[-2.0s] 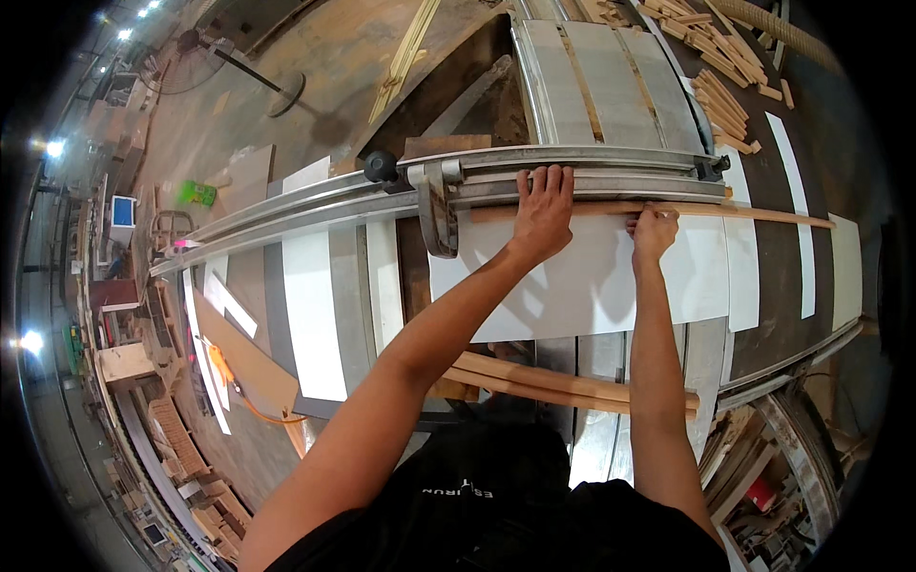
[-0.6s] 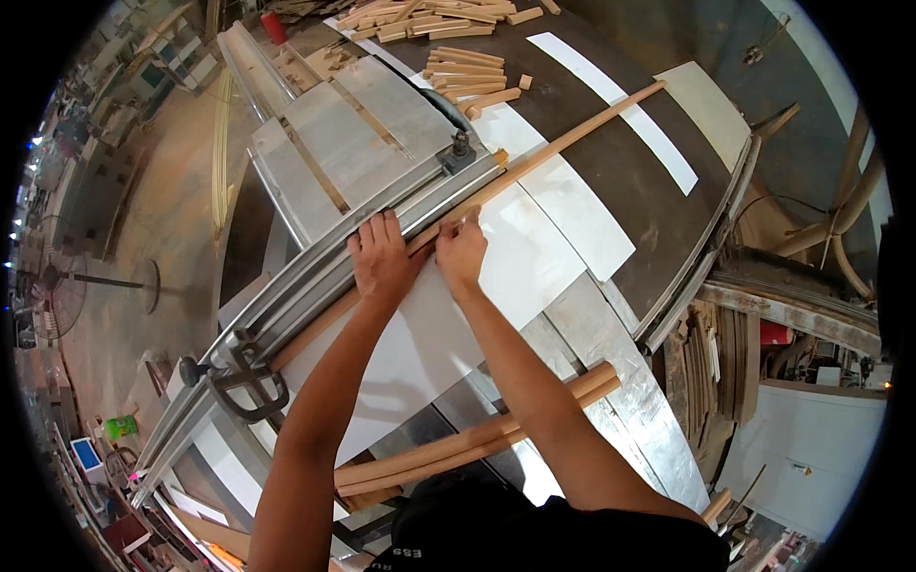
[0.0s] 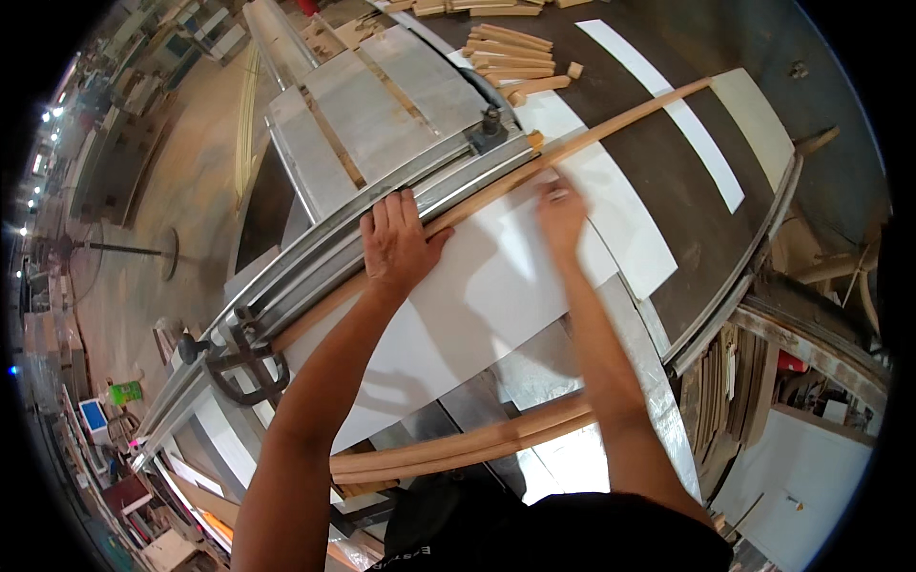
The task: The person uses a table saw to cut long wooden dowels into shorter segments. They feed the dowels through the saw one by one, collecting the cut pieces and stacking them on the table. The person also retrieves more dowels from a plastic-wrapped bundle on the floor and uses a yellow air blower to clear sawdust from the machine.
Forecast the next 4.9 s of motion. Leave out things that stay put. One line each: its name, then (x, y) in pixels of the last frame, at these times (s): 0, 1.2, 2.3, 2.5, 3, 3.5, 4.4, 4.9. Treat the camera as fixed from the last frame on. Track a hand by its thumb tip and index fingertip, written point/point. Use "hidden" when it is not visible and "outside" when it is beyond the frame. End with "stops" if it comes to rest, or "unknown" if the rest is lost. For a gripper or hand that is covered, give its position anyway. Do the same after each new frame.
wooden dowel strip: (494, 192) (501, 190) (647, 144) (666, 167) (685, 203) (687, 209) (519, 319) (472, 303)
short wooden dowel: hidden hidden (407, 247) (403, 250) (404, 251) (401, 250) (456, 409) (466, 411)
sliding saw table with fence: (465, 307) (469, 292) (454, 303) (454, 309) (458, 324) (448, 327) (358, 421) (358, 421)
left hand: (447, 233)/(408, 192) (449, 234)/(406, 195) (446, 233)/(406, 193) (446, 230)/(405, 189) (447, 228)/(407, 189) (439, 236)/(416, 192) (442, 408)/(432, 381) (348, 364)/(338, 353)
right hand: (542, 182)/(549, 174) (615, 138)/(608, 120) (633, 174)/(634, 147) (649, 198)/(649, 172) (668, 227)/(675, 198) (677, 229)/(684, 191) (475, 355)/(488, 322) (414, 331)/(427, 300)

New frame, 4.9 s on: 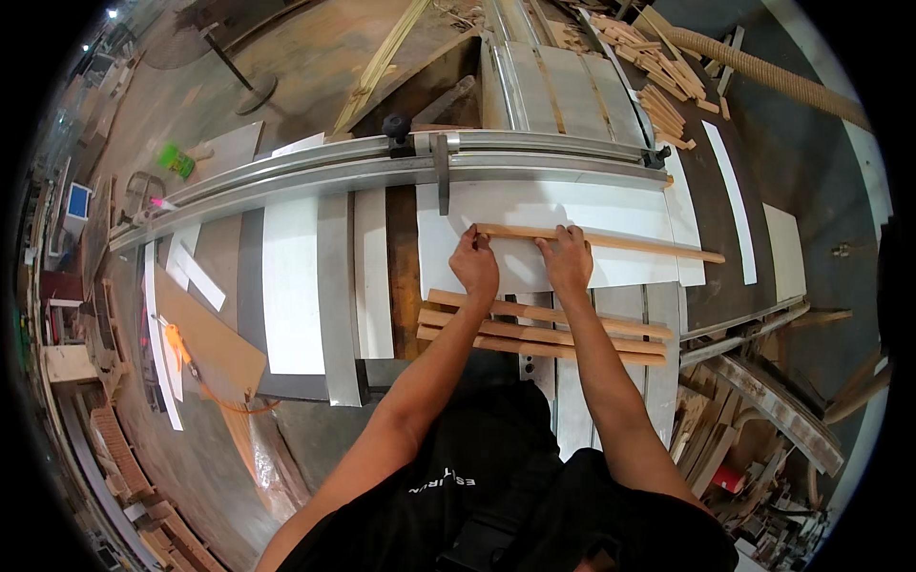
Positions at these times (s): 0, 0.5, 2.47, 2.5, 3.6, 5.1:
wooden dowel strip: (601, 240) (605, 235) (576, 192) (577, 191) (581, 186) (557, 186)
sliding saw table with fence: (537, 257) (537, 257) (581, 230) (583, 231) (579, 243) (569, 244)
left hand: (483, 237)/(476, 226) (486, 216)/(477, 219) (548, 196)/(534, 156) (549, 196)/(535, 156) (541, 192)/(530, 154) (544, 190)/(531, 157)
right hand: (542, 244)/(561, 229) (625, 230)/(640, 245) (621, 192)/(625, 197) (621, 192)/(626, 197) (615, 186)/(619, 193) (614, 187)/(620, 195)

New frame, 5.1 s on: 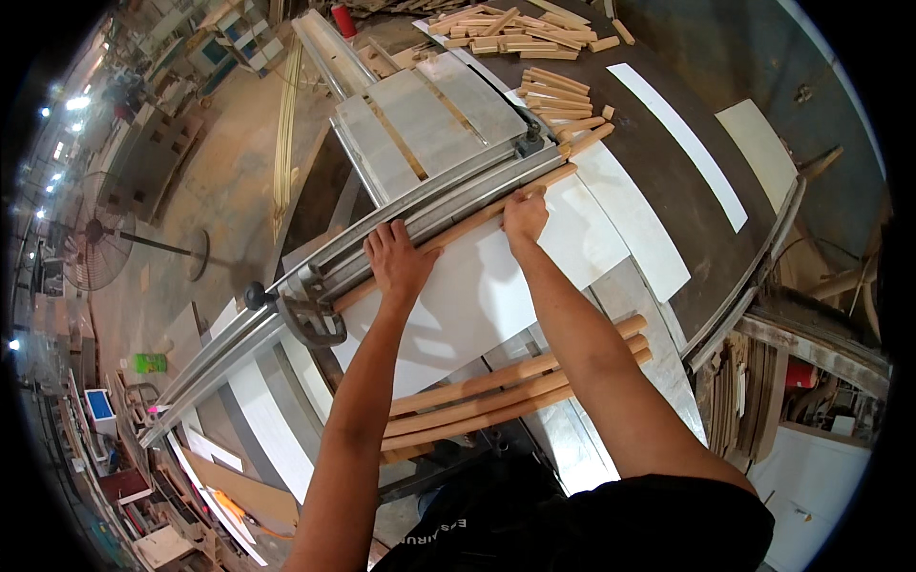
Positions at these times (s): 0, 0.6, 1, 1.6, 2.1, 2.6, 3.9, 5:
wooden dowel strip: (452, 233) (452, 231) (463, 226) (471, 246) (543, 346) (618, 411) (630, 444) (632, 484)
short wooden dowel: (512, 373) (512, 373) (512, 373) (512, 373) (575, 401) (632, 467) (655, 512) hidden
short wooden dowel: (512, 395) (512, 395) (512, 395) (512, 395) (570, 408) (626, 470) (654, 508) (634, 512)
short wooden dowel: (515, 410) (515, 410) (515, 410) (515, 410) (575, 427) (624, 495) (645, 530) hidden
sliding saw table with fence: (479, 300) (478, 303) (485, 334) (553, 372) (546, 392) stops
left hand: (436, 250)/(402, 229) (446, 269)/(417, 232) (464, 294)/(446, 261) (474, 305)/(454, 266) (539, 436)/(549, 390) (627, 486)/(637, 445) (619, 489)/(622, 462) (630, 511)/(645, 486)
right hand: (519, 191)/(530, 194) (533, 241)/(558, 228) (607, 419)/(637, 408) (595, 426)/(624, 414) (602, 423)/(618, 406) (575, 536)/(576, 527) (568, 548)/(591, 544) outside

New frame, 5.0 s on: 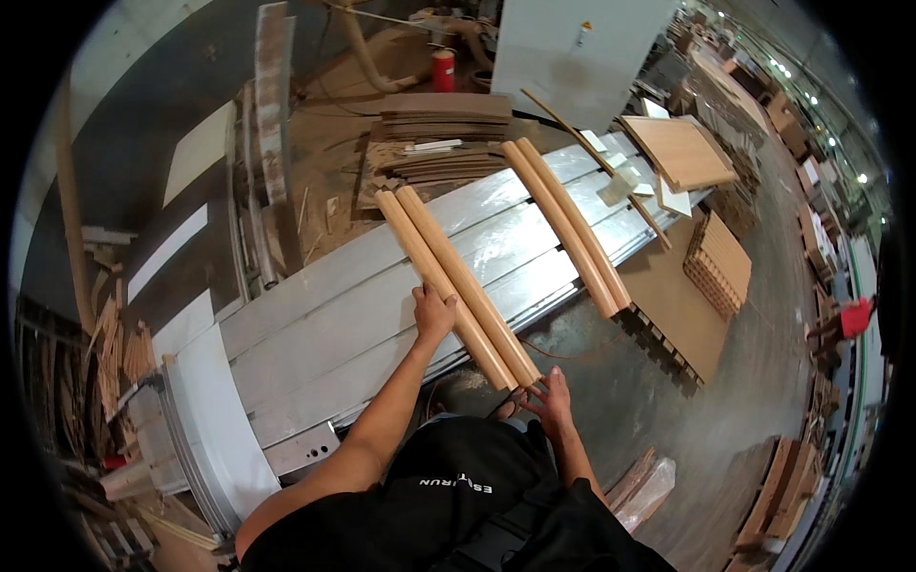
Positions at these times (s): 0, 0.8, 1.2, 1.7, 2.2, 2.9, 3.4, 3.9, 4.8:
wooden dowel strip: (445, 290) (516, 251) (510, 252) (502, 245) (518, 240) (515, 244) hidden hidden hidden
short wooden dowel: (468, 287) (539, 246) (532, 246) (525, 240) (537, 238) (532, 232) hidden hidden hidden
left hand: (455, 298)/(429, 284) (531, 258)/(513, 237) (528, 264)/(511, 238) (519, 261)/(506, 233) (578, 239)/(568, 218) (549, 370)/(541, 370) (693, 400)/(688, 398) (680, 466)/(676, 463) (646, 456)/(643, 449)
right hand: (554, 368)/(550, 365) (604, 325)/(584, 319) (599, 319)/(584, 314) (608, 308)/(597, 310) (620, 320)/(606, 324) (567, 518)/(555, 519) (578, 489)/(569, 486) (579, 491)/(569, 488) (640, 512)/(633, 516)

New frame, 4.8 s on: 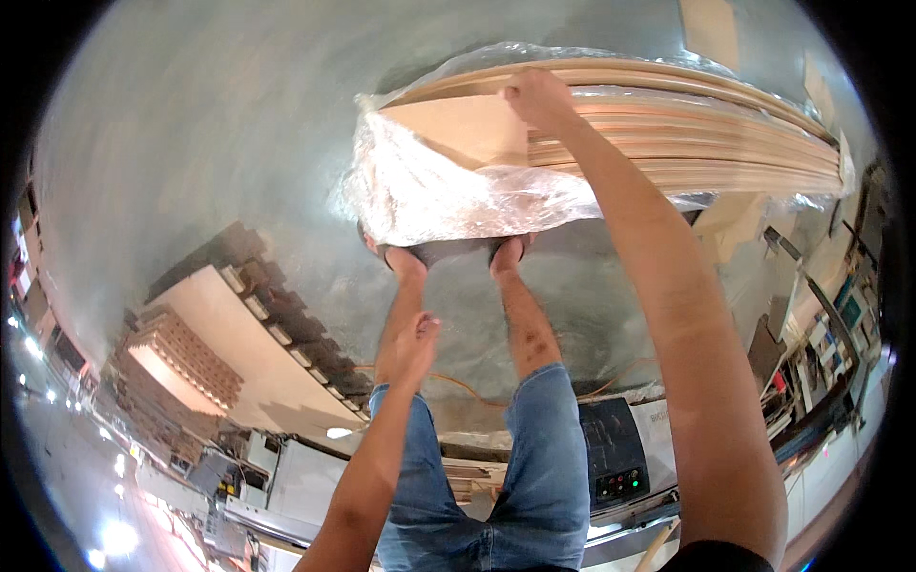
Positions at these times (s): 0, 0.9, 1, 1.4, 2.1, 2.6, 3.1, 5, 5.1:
cardboard sheet: (465, 130) (722, 100) (756, 138) (694, 264) hidden hidden hidden hidden hidden
clear plastic wrap: (437, 197) (454, 195) (459, 185) (463, 195) (418, 203) (409, 198) (408, 209) (523, 181) (523, 181)
long wooden dowel strip: hidden hidden hidden hidden hidden hidden (608, 117) (634, 357) (627, 365)
left hand: (436, 321)/(429, 315) (438, 247)/(431, 236) (443, 213)/(435, 201) (459, 180)/(459, 164) (466, 224)/(473, 219) (492, 230)/(488, 223) (491, 270)/(491, 266) (197, 436)/(208, 434) (196, 431)/(206, 429)
right hand: (496, 96)/(513, 92) (757, 127)/(748, 126) (776, 191)/(768, 183) (686, 328)/(682, 320) (539, 134)/(547, 110) (546, 119)/(553, 96) (585, 131)/(595, 110) (632, 361)/(638, 344) (616, 379)/(624, 364)

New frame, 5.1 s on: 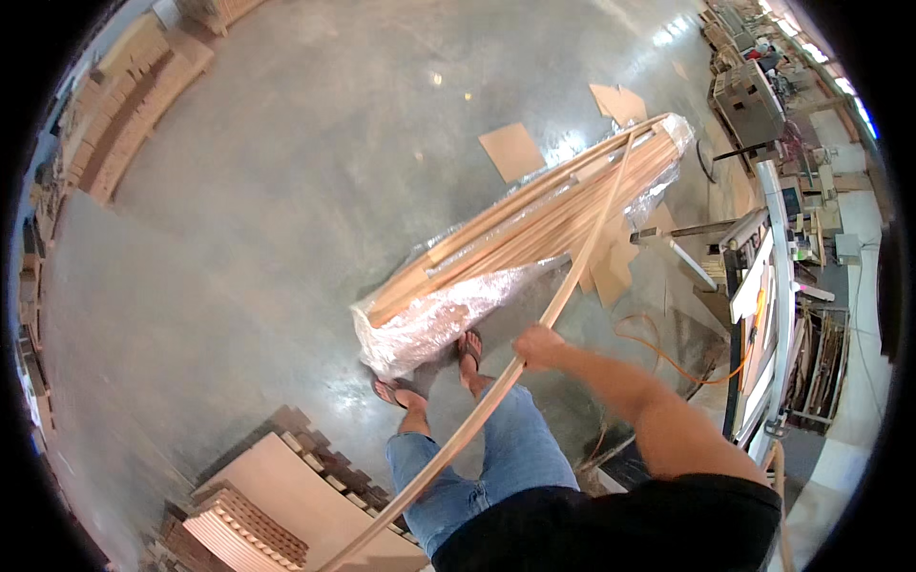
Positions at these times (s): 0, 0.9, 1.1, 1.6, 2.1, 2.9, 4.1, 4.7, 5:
long wooden dowel strip: (525, 355) (634, 400) (641, 442) (596, 507) (617, 523) (713, 452) (739, 373) (755, 400) (750, 414)
left hand: (286, 525)/(293, 531) (411, 459)/(382, 437) (483, 463)/(460, 454) (492, 496)/(477, 491) (553, 514)/(550, 505) (698, 421)/(686, 406) (757, 308)/(758, 305) (750, 392)/(761, 387) (746, 413)/(755, 407)
right hand: (525, 364)/(524, 355) (570, 436)/(576, 430) (576, 466)/(582, 460) (554, 516)/(560, 510) (595, 528)/(601, 526) (715, 479)/(717, 478) (729, 471)/(732, 472) (729, 476)/(732, 477) (731, 478)/(734, 477)

